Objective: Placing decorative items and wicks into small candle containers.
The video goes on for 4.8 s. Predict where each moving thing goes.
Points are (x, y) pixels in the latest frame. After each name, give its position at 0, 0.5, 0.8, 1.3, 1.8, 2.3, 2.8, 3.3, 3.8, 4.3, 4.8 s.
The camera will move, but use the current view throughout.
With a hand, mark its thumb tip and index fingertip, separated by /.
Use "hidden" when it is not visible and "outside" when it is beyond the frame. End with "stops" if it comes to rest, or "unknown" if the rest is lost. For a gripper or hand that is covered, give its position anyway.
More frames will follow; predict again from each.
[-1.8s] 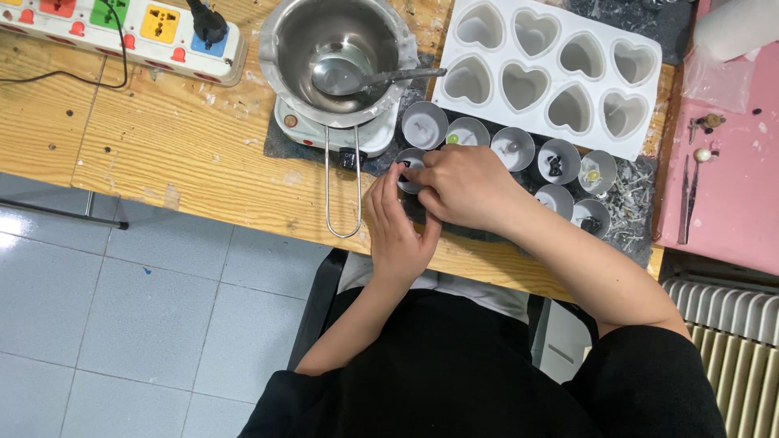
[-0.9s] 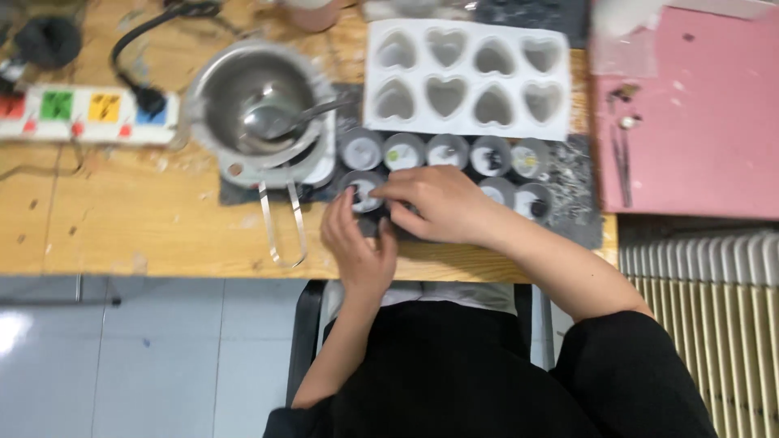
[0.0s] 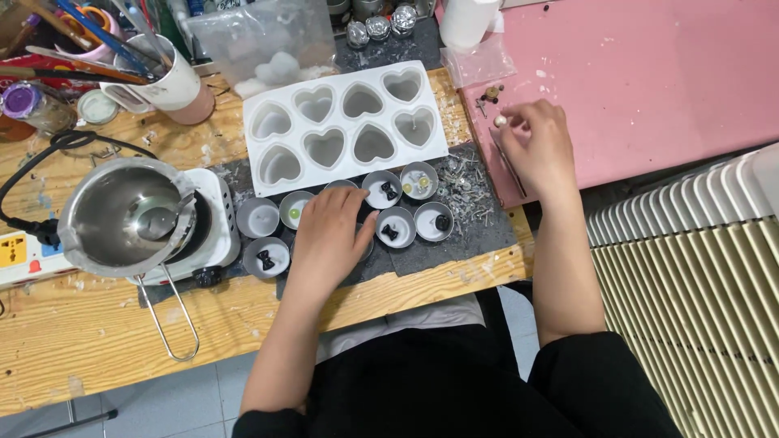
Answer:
small black bead: hidden hidden hidden hidden hidden (434, 213) (360, 245) stops
left hand: (375, 215)/(363, 194) (377, 188)/(372, 169) (374, 185)/(369, 166) (365, 181)/(359, 163) (352, 180)/(348, 166) (342, 259)/(330, 223) (355, 278)/(336, 243) (359, 278)/(342, 248) stops
right hand: (505, 130)/(506, 116) (494, 100)/(487, 93) (491, 103)/(490, 93) (496, 107)/(496, 99) (502, 105)/(502, 97) (425, 214)/(427, 202) (353, 249)/(345, 239) (366, 246)/(363, 232) (375, 264)/(358, 246) (365, 272)/(355, 246) (362, 272)/(354, 243)

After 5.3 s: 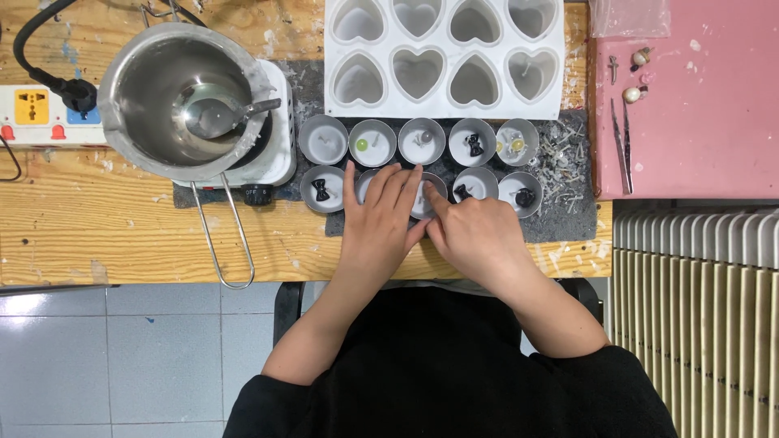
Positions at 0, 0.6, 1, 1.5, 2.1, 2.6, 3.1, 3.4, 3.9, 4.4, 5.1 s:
small black bead: hidden hidden hidden hidden hidden (425, 189) (426, 208) stops
right hand: (433, 222)/(430, 184) (527, 181)/(520, 162) (653, 73)/(663, 70) (643, 60)/(653, 68) (597, 108)/(597, 94) (437, 205)/(429, 189) (440, 242)/(421, 214) (432, 253)/(420, 204) (438, 257)/(419, 210) (448, 249)/(429, 211) (443, 246)/(424, 213)

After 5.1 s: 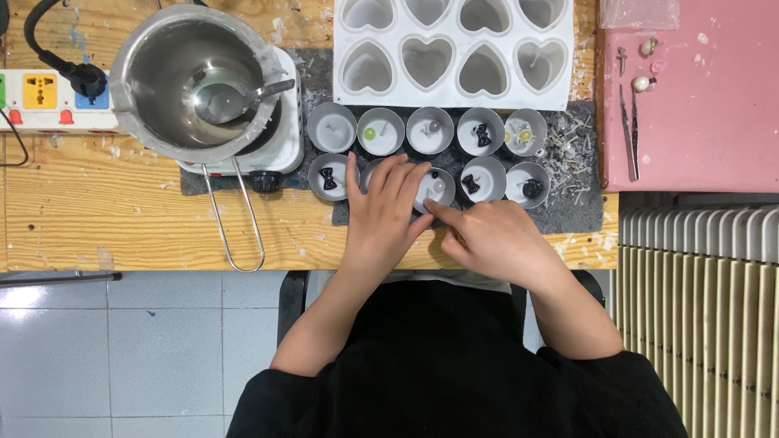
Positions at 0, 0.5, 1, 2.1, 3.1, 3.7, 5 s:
left hand: (430, 220)/(425, 165) (431, 221)/(428, 164) (434, 217)/(428, 162) (438, 215)/(428, 161) (444, 215)/(417, 157) (450, 209)/(418, 156) (446, 207)/(418, 157)
right hand: (447, 238)/(428, 205) (452, 232)/(434, 203) (527, 212)/(520, 196) (656, 45)/(659, 42) (448, 162)/(451, 148) (455, 153)/(441, 137) (451, 157)/(435, 142)

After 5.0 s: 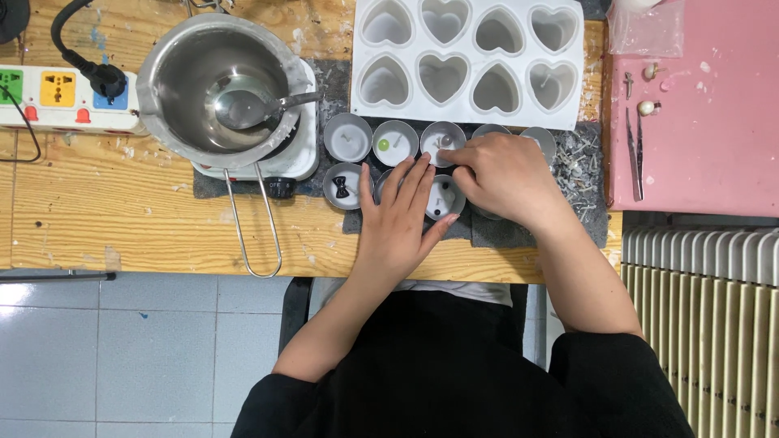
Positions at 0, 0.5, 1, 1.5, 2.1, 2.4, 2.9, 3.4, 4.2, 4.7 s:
small pink bead: hidden hidden hidden hidden (698, 66) (514, 124) hidden hidden hidden (347, 131)
left hand: (453, 218)/(427, 168) (455, 217)/(429, 166) (456, 217)/(430, 166) (450, 211)/(433, 166) (442, 220)/(442, 184) (430, 214)/(417, 177) (404, 204)/(386, 169) (407, 200)/(384, 167) stops
right hand: (460, 170)/(444, 155) (459, 168)/(445, 159) (460, 169)/(449, 161) (729, 69)/(747, 46) (693, 86)/(695, 75) (520, 121)/(529, 109) (357, 131)/(352, 118) (377, 143)/(355, 129) (372, 139)/(355, 126) (376, 142)/(356, 133)

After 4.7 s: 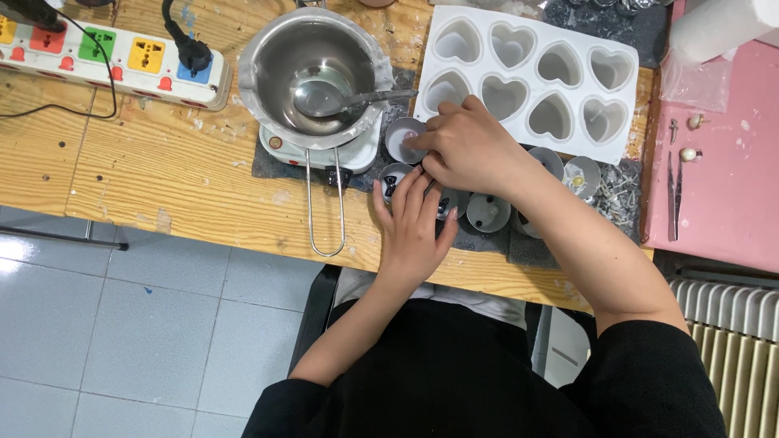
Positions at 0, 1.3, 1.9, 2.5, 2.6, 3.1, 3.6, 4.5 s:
tiny magenta bead: hidden hidden hidden hidden hidden (619, 151) (536, 203) hidden
left hand: (453, 214)/(437, 182) (484, 224)/(488, 195) (505, 228)/(513, 200) (519, 219)/(527, 190) (535, 218)/(542, 189) (594, 209)/(599, 174) (543, 221)/(544, 209) (454, 212)/(426, 177)
right hand: (434, 156)/(414, 146) (674, 171)/(680, 163) (640, 149)/(640, 151) (617, 157)/(629, 152) (612, 158)/(617, 151) (631, 158)/(637, 150) (553, 211)/(553, 203) (403, 142)/(401, 136)

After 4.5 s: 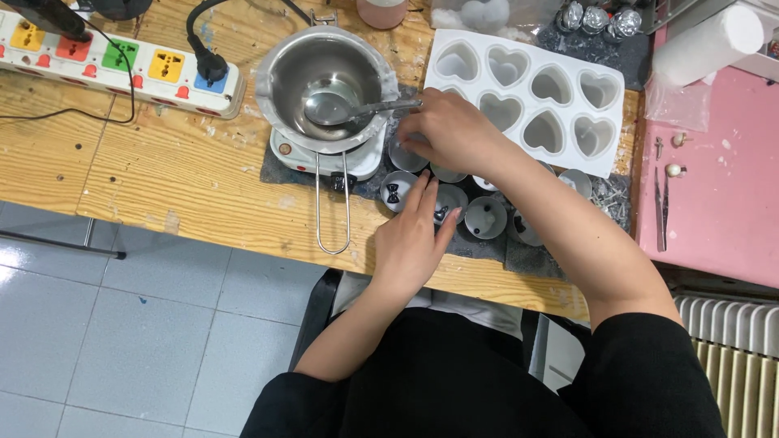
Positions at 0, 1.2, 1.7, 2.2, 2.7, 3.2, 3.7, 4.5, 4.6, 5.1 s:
short white wick piece: hidden hidden hidden hidden hidden hidden hidden (616, 225) (601, 232) (601, 240)
left hand: (457, 213)/(431, 181) (466, 213)/(453, 186) (514, 173)/(505, 150) (514, 125)/(515, 104) (532, 165)/(533, 147) (564, 208)/(581, 191) (567, 223)/(589, 208) (591, 232)/(615, 198) (594, 239)/(620, 211) (590, 245)/(605, 233)
right hand: (410, 148)/(408, 141) (535, 135)/(543, 129) (639, 150)/(642, 146) (611, 151)/(615, 159) (613, 159)/(614, 161) (641, 196)/(650, 181) (612, 209)/(621, 193) (617, 232)/(627, 225) (606, 238)/(618, 229) (602, 248)/(613, 241)

